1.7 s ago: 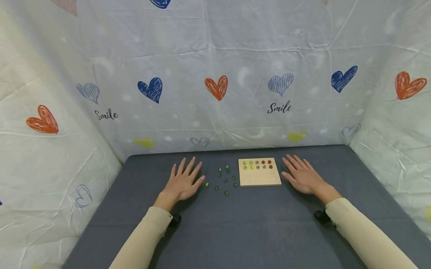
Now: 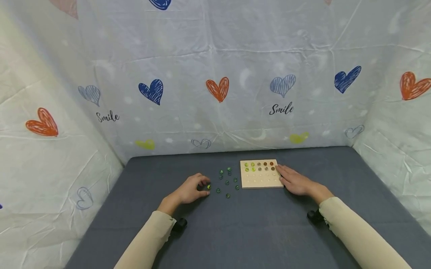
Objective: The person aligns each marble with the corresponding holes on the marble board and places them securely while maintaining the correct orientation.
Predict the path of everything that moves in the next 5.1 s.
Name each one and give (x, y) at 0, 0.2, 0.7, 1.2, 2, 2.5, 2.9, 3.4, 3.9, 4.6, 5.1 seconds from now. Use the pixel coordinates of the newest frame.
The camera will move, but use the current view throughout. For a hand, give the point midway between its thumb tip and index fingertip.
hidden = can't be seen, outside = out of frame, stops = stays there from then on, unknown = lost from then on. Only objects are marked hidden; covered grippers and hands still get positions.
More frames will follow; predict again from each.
yellow-green glass marble: (209, 187) (209, 187) (209, 186) (217, 183) (246, 179) (263, 176) (272, 175) stops
left hand: (198, 185) (198, 186) (200, 186) (207, 182) (234, 179) (251, 175) (259, 172) (260, 171) (254, 172) (234, 175) (220, 182)

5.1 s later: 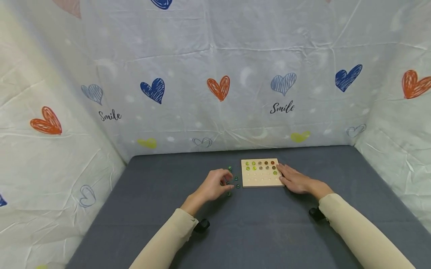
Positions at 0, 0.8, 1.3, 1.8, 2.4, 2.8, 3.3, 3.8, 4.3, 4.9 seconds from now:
green glass marble: (229, 194) (229, 194) (229, 194) (229, 193) (235, 187) (239, 186) (250, 183) (262, 180) (271, 178) (276, 178)
left hand: (220, 181) (215, 193) (217, 192) (218, 192) (223, 186) (228, 183) (238, 181) (249, 178) (258, 177) (263, 175)

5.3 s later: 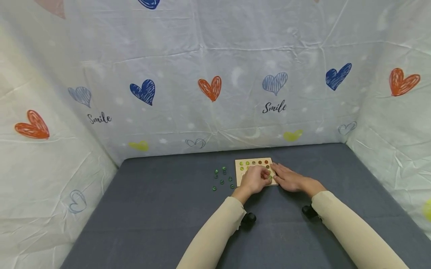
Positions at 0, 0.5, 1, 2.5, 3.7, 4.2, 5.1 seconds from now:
green glass marble: (214, 188) (214, 188) hidden (214, 188) (228, 183) (237, 181) (254, 175)
left hand: (256, 176) (250, 178) (229, 179) (203, 187) (216, 182) (225, 180) (241, 174)

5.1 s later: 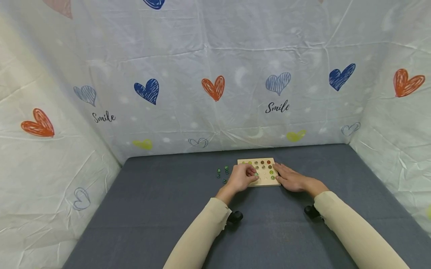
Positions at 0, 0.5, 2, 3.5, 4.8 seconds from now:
green glass marble: (256, 175) (262, 173) stops
green glass marble: (224, 182) (224, 182) hidden (224, 182) (248, 178)
left hand: (244, 173) (249, 172) (225, 169) (214, 180) (235, 176)

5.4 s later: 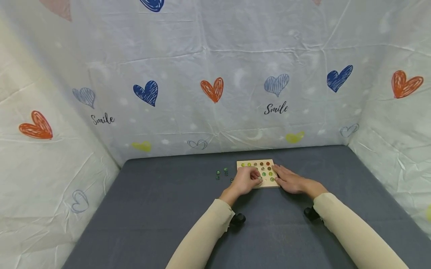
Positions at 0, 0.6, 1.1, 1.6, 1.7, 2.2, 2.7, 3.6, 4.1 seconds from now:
left hand: (247, 177) (252, 177) (251, 178) (232, 174) (225, 172) (206, 175) (207, 177) (208, 177) (212, 177)

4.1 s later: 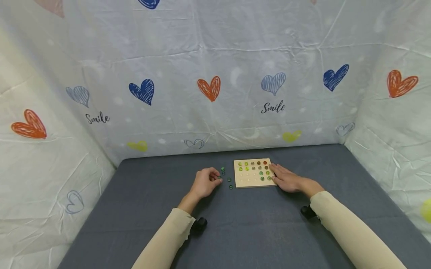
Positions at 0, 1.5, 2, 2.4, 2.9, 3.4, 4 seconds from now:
green glass marble: (220, 177) (251, 174) stops
left hand: (209, 177) (239, 172) (240, 172) (240, 172) (226, 170) (201, 170) (204, 171)

